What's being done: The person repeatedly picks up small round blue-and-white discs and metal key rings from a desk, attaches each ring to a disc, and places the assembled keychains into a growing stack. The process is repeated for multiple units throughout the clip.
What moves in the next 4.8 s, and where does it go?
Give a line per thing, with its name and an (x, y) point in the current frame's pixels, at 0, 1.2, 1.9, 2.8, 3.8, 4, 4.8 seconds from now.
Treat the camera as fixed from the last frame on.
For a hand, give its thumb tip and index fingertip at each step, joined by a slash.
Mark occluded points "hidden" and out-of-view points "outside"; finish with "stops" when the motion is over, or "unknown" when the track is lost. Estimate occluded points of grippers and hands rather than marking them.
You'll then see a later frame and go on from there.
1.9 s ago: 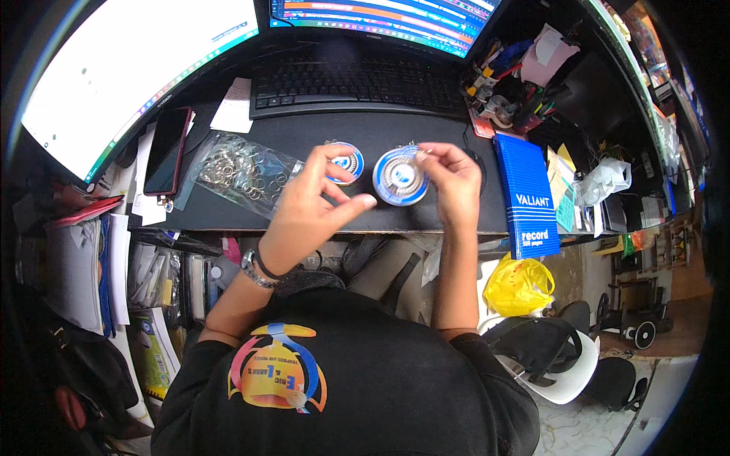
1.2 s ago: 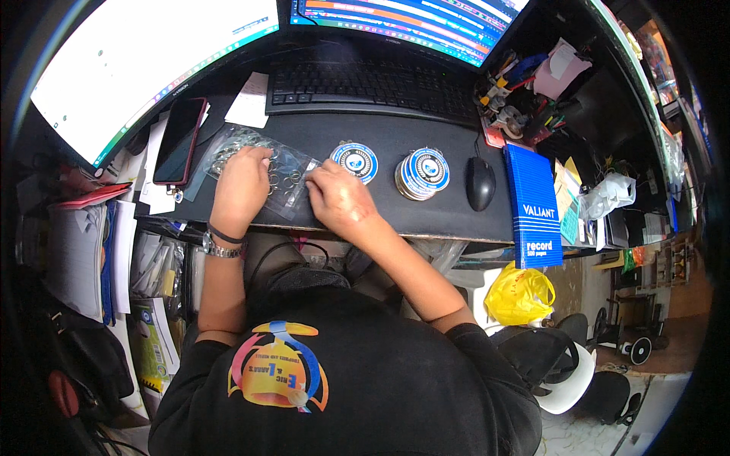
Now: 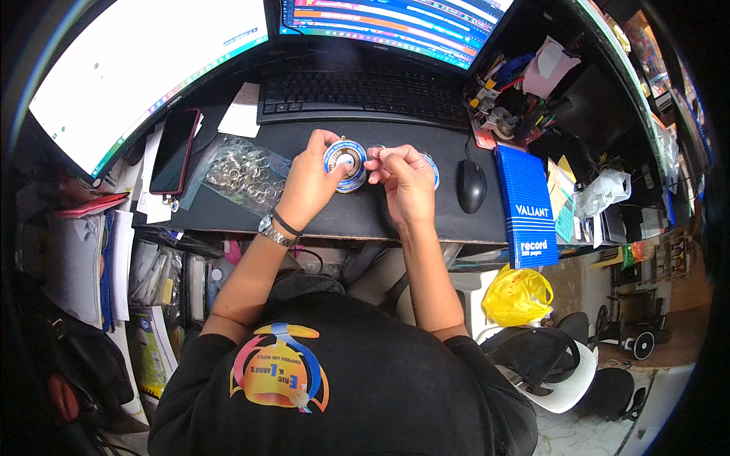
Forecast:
round blue-and-white disc: (344, 161) (354, 172) (356, 188) (357, 192) (358, 222) (358, 217) (359, 230)
metal key ring: (381, 152) (372, 168) (376, 164) (372, 176) (386, 200) (387, 196) (390, 214)
left hand: (348, 168)/(336, 138) (361, 178)/(359, 169) (357, 184)/(343, 179) (357, 193)/(344, 194) (363, 214)/(346, 210) (365, 214)/(347, 210) (362, 229)/(340, 228)
right hand: (383, 150)/(382, 151) (379, 163)/(386, 162) (386, 163)/(389, 160) (380, 183)/(378, 166) (383, 215)/(384, 190) (383, 211)/(383, 186) (386, 227)/(387, 206)

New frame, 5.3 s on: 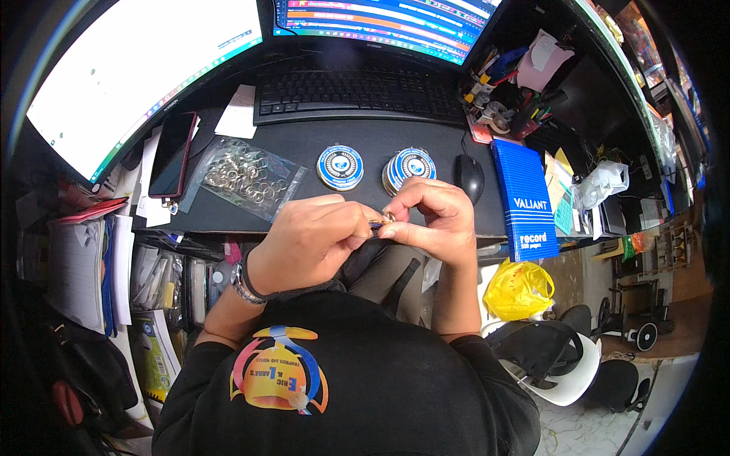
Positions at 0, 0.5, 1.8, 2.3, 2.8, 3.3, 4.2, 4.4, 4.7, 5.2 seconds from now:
round blue-and-white disc: (372, 226) (390, 196) hidden (414, 264) (407, 243) (415, 170) (405, 169) stops
round blue-and-white disc: (340, 165) (340, 165) (340, 165) (340, 165) (340, 165) (340, 165) (340, 165) (340, 165) (343, 160) (359, 165)
metal key ring: (387, 218) (412, 171) hidden hidden hidden hidden hidden hidden hidden hidden
left hand: (361, 234)/(342, 241) (365, 198)/(350, 178) (432, 228)/(437, 192) (417, 197)/(426, 213) (401, 194)/(427, 201) (398, 188)/(390, 163) (313, 153)/(307, 140) (341, 171)/(327, 149) (343, 166)/(329, 143) (366, 170)/(363, 155)
right hand: (379, 235)/(391, 214) (414, 172)/(414, 167) (463, 108)/(463, 116) (446, 166)/(450, 145) (415, 225)/(417, 213) (428, 163)/(436, 162) (287, 205)/(291, 200) (336, 182)/(338, 173) (367, 157)/(369, 154) (376, 155)/(383, 150)

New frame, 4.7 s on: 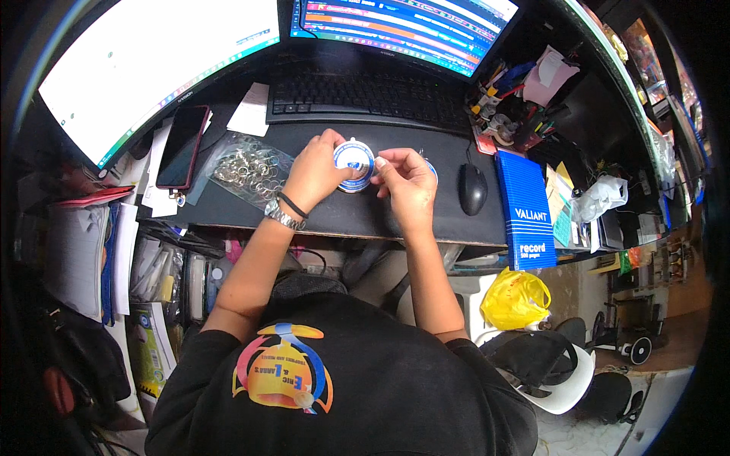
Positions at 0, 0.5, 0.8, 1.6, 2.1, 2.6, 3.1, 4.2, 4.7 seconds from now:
round blue-and-white disc: (354, 163) (372, 168) (370, 169) (373, 177) (372, 186) (371, 192) (371, 202) (367, 211) (369, 219)
metal key ring: (378, 162) (387, 160) (380, 167) (399, 161) (395, 165) (392, 166) (395, 174) (397, 194) (397, 205)
left hand: (352, 169)/(339, 146) (377, 173)/(374, 159) (375, 171)/(371, 158) (379, 178)/(375, 166) (379, 182)/(381, 167) (379, 183)/(379, 169) (380, 193)/(382, 178) (380, 210)/(380, 197) (380, 219)/(381, 206)
right hand: (377, 161)/(379, 158) (387, 160)/(394, 155) (381, 166)/(387, 164) (396, 161)/(404, 158) (394, 165)/(402, 159) (392, 167)/(400, 165) (399, 172)/(405, 175) (390, 207)/(392, 185) (393, 224)/(393, 198)

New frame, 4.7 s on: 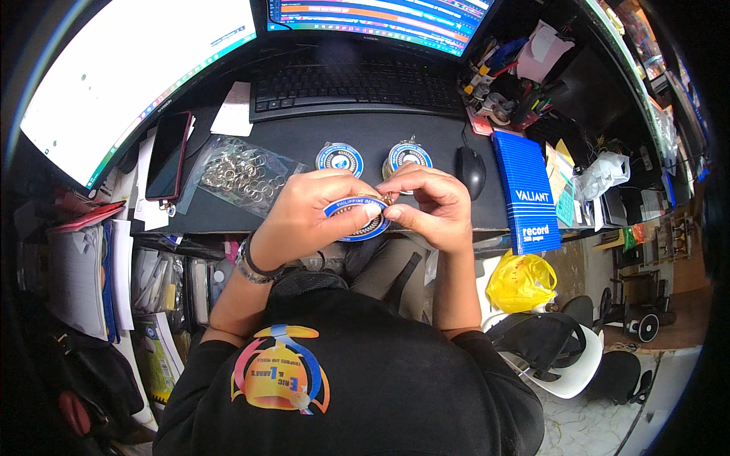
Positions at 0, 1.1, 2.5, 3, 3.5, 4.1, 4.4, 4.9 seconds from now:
round blue-and-white disc: (358, 218) (366, 205) (411, 156) stops
round blue-and-white disc: (339, 161) (339, 161) (339, 161) (338, 161) (343, 160) (352, 160) (353, 170) (356, 166)
metal key ring: (388, 198) (388, 182) hidden hidden hidden hidden hidden hidden
metal key ring: hidden hidden hidden hidden (378, 154) (385, 158) (379, 162) (370, 170)
left hand: (370, 216)/(371, 201) (375, 197)/(372, 189) (250, 159)/(249, 155) (344, 175)/(325, 148) (349, 178)/(328, 143) (349, 162)/(357, 155) (366, 176)/(365, 166) (362, 177)/(359, 169)
right hand: (386, 219)/(383, 192) (382, 210)/(387, 190) (283, 189)/(286, 182) (356, 164)/(359, 162) (381, 156)/(383, 158) (389, 157)/(380, 147) (386, 163)/(386, 156) (372, 171)/(379, 165)

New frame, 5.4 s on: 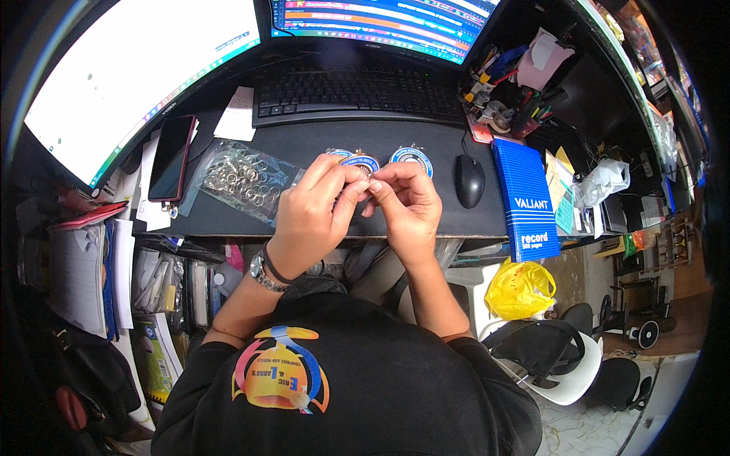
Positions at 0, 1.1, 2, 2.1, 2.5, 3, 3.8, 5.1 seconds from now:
round blue-and-white disc: (357, 172) (357, 196) (359, 198) (360, 201) (355, 212) (355, 220) (357, 223) (359, 236)
metal key ring: (370, 180) (374, 171) (373, 179) (372, 184) (375, 190) (384, 194) (389, 198) (391, 209)
left hand: (364, 186)/(359, 179) (357, 194)/(347, 186) (356, 201)/(351, 194) (358, 202)/(352, 196) (359, 211)/(344, 206) (361, 210)/(338, 194) (365, 218)/(341, 202) (364, 226)/(347, 217)
right hand: (371, 184)/(376, 174) (382, 171)/(387, 169) (379, 184)/(383, 179) (378, 188)/(383, 181) (372, 198)/(371, 181) (383, 208)/(376, 182) (389, 213)/(385, 193) (388, 220)/(383, 195)

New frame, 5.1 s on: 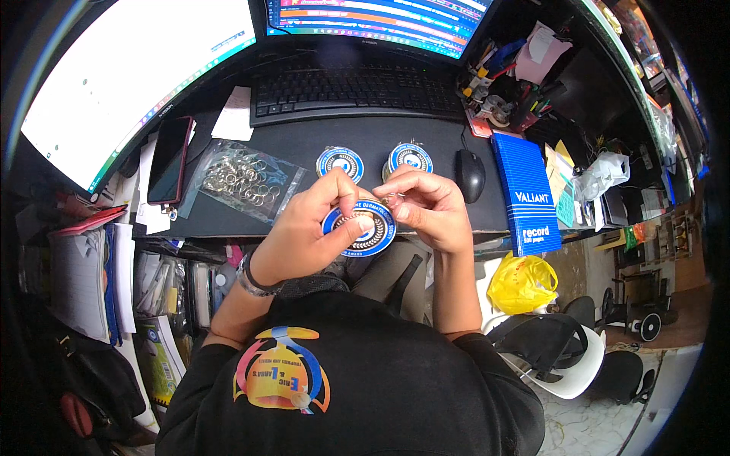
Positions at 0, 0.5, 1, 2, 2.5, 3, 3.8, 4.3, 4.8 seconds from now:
round blue-and-white disc: (360, 228) (360, 221) (362, 211) (414, 159) stops
round blue-and-white disc: (340, 164) (340, 164) (340, 164) (340, 164) (340, 164) (344, 163) (345, 156) (246, 130) (252, 138)
clear plastic bag of key rings: (243, 179) (243, 179) (243, 179) (253, 177) (230, 169) (227, 167) (227, 167) (259, 181) (264, 186)
left hand: (366, 218)/(348, 209) (363, 219)/(347, 219) (366, 207)/(351, 189) (249, 156)/(256, 151) (290, 157)/(284, 149) (337, 174)/(334, 141) (339, 170)/(344, 134) (232, 123)/(241, 113) (252, 138)/(239, 120)
right hand: (390, 211)/(384, 187) (386, 208)/(387, 187) (380, 202)/(382, 193) (279, 191)/(282, 185) (292, 195)/(292, 181) (279, 202)/(284, 187) (263, 204)/(270, 179) (265, 208)/(272, 195) (276, 203)/(284, 197)

